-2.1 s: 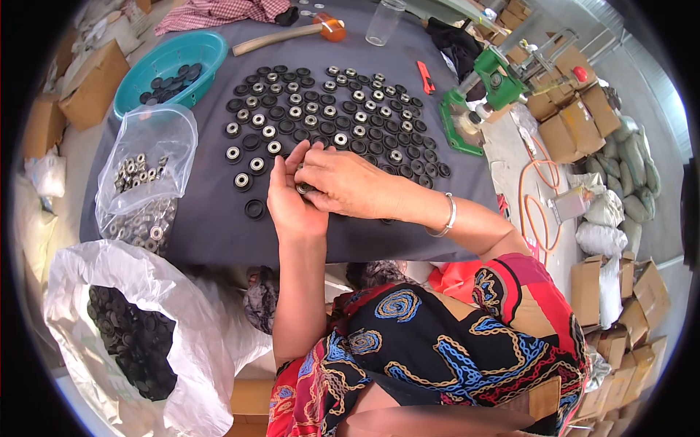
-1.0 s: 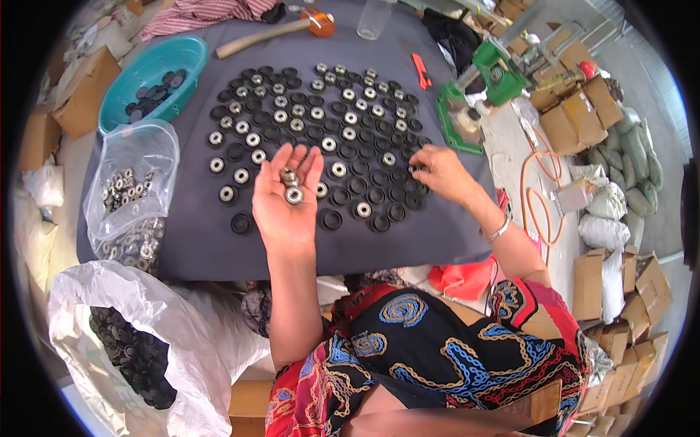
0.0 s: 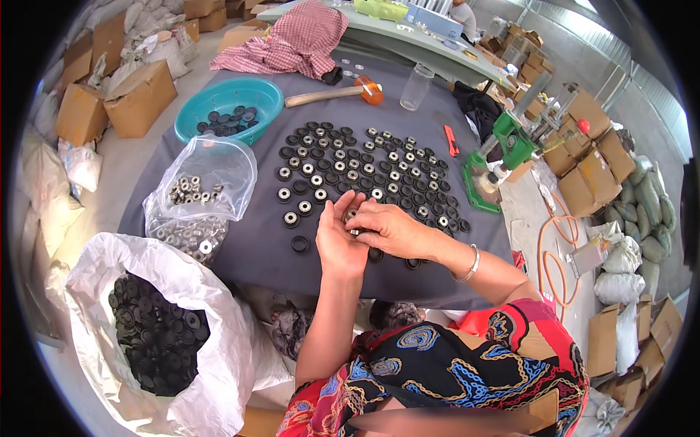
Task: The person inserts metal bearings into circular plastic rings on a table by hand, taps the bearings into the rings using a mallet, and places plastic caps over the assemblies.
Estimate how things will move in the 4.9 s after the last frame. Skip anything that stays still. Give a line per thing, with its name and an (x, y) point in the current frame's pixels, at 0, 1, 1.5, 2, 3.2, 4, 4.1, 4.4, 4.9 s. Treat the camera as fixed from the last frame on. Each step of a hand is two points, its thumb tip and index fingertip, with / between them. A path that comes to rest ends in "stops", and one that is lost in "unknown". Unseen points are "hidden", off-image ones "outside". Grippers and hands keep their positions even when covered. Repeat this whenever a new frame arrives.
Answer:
first handful of metal bearings: (350, 219) (355, 215) (352, 215) (366, 217) (367, 221) (377, 230) (383, 229) (444, 202) (457, 213)
small metal bearing: (354, 232) (449, 233) (443, 246) hidden (443, 245) stops
left hand: (326, 204)/(352, 194) (348, 202)/(356, 192) (344, 197)/(354, 191) (350, 201)/(371, 195) (358, 200)/(373, 196) (362, 204)/(386, 202) (363, 203)/(386, 201) (347, 197)/(371, 192) (338, 197)/(360, 191)
right hand: (360, 241)/(349, 228) (452, 237)/(451, 228) (443, 251)/(440, 241) (437, 239)/(436, 231) (450, 241)/(448, 232) (389, 238)/(381, 224) (388, 239)/(381, 223) (444, 213)/(444, 200) (454, 218)/(454, 211)

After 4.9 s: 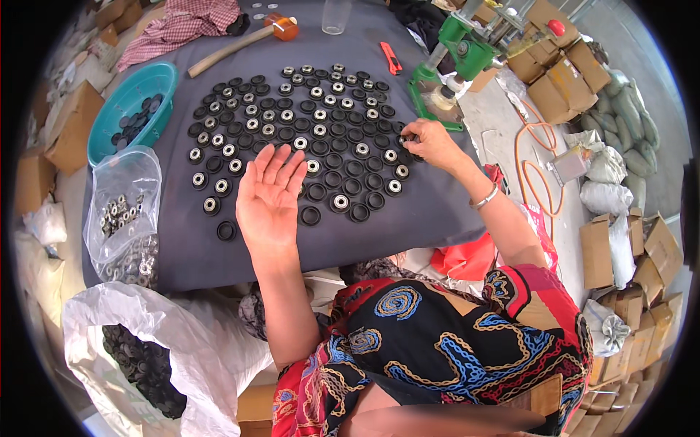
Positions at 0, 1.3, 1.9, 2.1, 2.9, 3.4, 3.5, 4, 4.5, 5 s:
second handful of metal bearings: hidden hidden hidden (118, 188) (272, 198) (304, 194) (308, 195) (289, 186) (285, 187) (322, 206)
small metal bearing: hidden hidden hidden hidden hidden (302, 172) (308, 173) (383, 91) (377, 95) hidden
left hand: (247, 164)/(272, 148) (216, 192)/(218, 176) (217, 185)/(221, 170) (206, 191)/(211, 173) (246, 179)/(262, 168) (283, 161)/(303, 171) (291, 160)/(309, 173) (268, 166)/(285, 154) (265, 167)/(280, 154) (314, 165)/(323, 145)
right hand: (406, 144)/(405, 136) (129, 218)/(122, 202) (130, 203)/(124, 196) (124, 204)/(123, 199) (265, 190)/(256, 179) (307, 177)/(295, 165) (313, 180)/(302, 168) (384, 98)/(380, 88) (380, 99)/(377, 91) (333, 170)/(319, 164)

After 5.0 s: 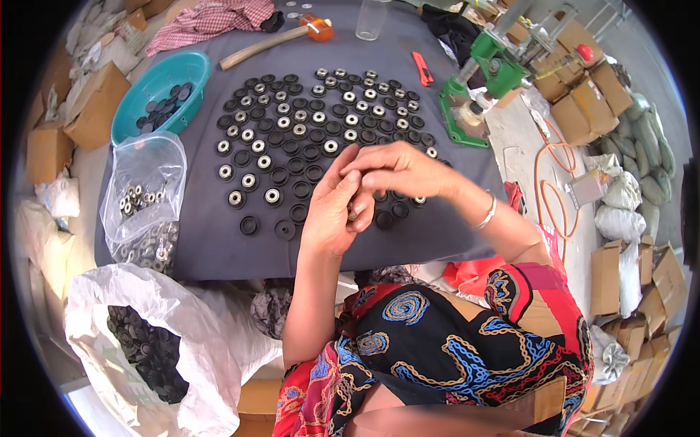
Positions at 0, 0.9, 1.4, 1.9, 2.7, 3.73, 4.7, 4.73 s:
second handful of metal bearings: (352, 210) (306, 199) (304, 199) (329, 190) (359, 198) (304, 190) hidden hidden
left hand: (348, 169)/(358, 150) (301, 166)/(309, 150) (299, 165)/(309, 150) (304, 166)/(326, 155) (333, 169)/(356, 162) (267, 164)/(297, 152) (366, 236)/(377, 199) (361, 238)/(369, 200)
right hand: (367, 175)/(353, 168) (438, 145)/(436, 134) (433, 145)/(427, 132) (370, 183)/(357, 169) (360, 211)/(349, 194) (438, 174)/(433, 162) (363, 213)/(340, 221) (356, 215)/(336, 223)

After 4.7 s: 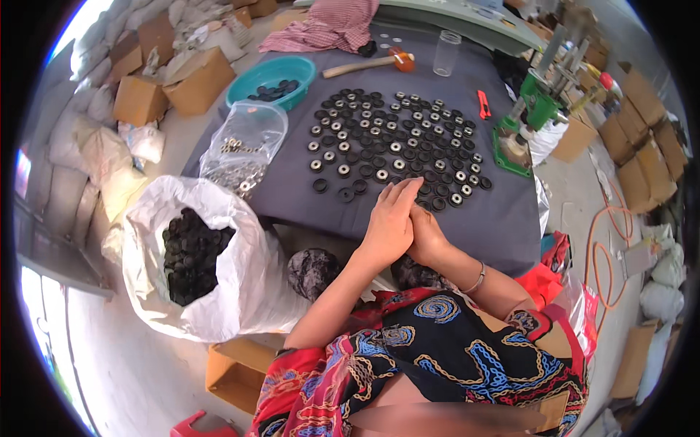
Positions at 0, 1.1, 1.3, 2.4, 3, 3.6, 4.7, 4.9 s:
orange-headed mallet with wooden handle: (373, 62) (382, 65) (381, 64) (435, 103) (435, 114) (443, 109) (437, 103) (438, 92)
left hand: (405, 211)/(418, 181) (296, 182)/(297, 178) (296, 183)/(297, 179) (301, 177)/(299, 172) (300, 182)/(299, 176) stops
right hand: (407, 196)/(390, 201) (367, 55)/(381, 50) (363, 54)/(377, 63) (437, 107)/(429, 81) (427, 119)/(421, 95) (435, 112)/(430, 90) (429, 103)/(425, 83) (430, 94)/(427, 75)

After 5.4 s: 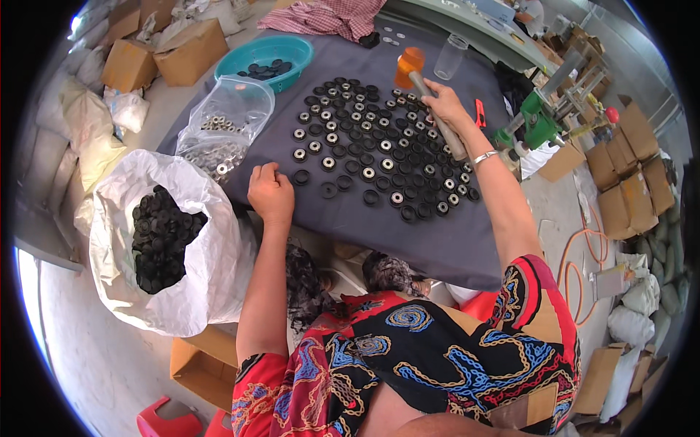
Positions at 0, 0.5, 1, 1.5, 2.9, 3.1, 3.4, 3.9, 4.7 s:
orange-headed mallet with wooden handle: (430, 99) (444, 105) (465, 114) (455, 128) (442, 134) (454, 132) (453, 145) (474, 148) (467, 138)
right hand: (423, 100)/(423, 80) (435, 106)/(435, 85) (458, 113)/(460, 92) (450, 130)/(450, 109) (436, 137)/(433, 113) (450, 135)/(448, 109) (450, 149)/(446, 125) (471, 150)/(470, 126) (461, 139)/(464, 118)

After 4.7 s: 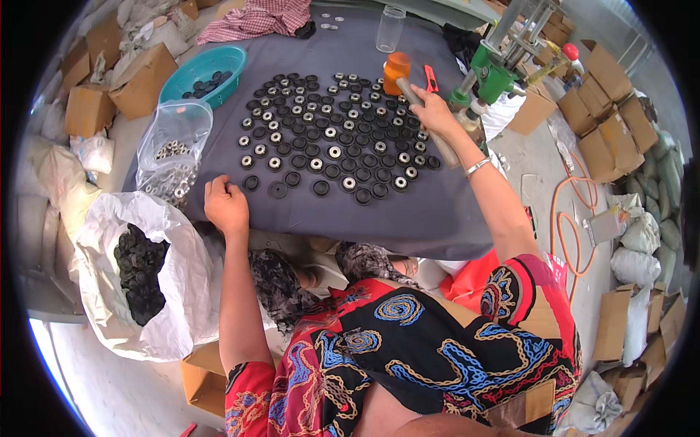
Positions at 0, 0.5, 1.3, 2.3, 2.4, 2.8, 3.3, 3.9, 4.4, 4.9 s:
orange-headed mallet with wooden handle: (419, 105) (427, 99) (436, 127) (393, 124) (394, 124) (387, 134) (383, 146) (378, 155) (376, 157) (372, 168)
right hand: (412, 107)/(411, 85) (423, 103)/(421, 81) (431, 132)/(427, 107) (390, 130)/(381, 104) (389, 129)/(381, 103) (387, 142)/(376, 114) (385, 156)/(371, 124) (385, 167)/(372, 136) (382, 171)/(369, 141) (380, 183)/(361, 151)

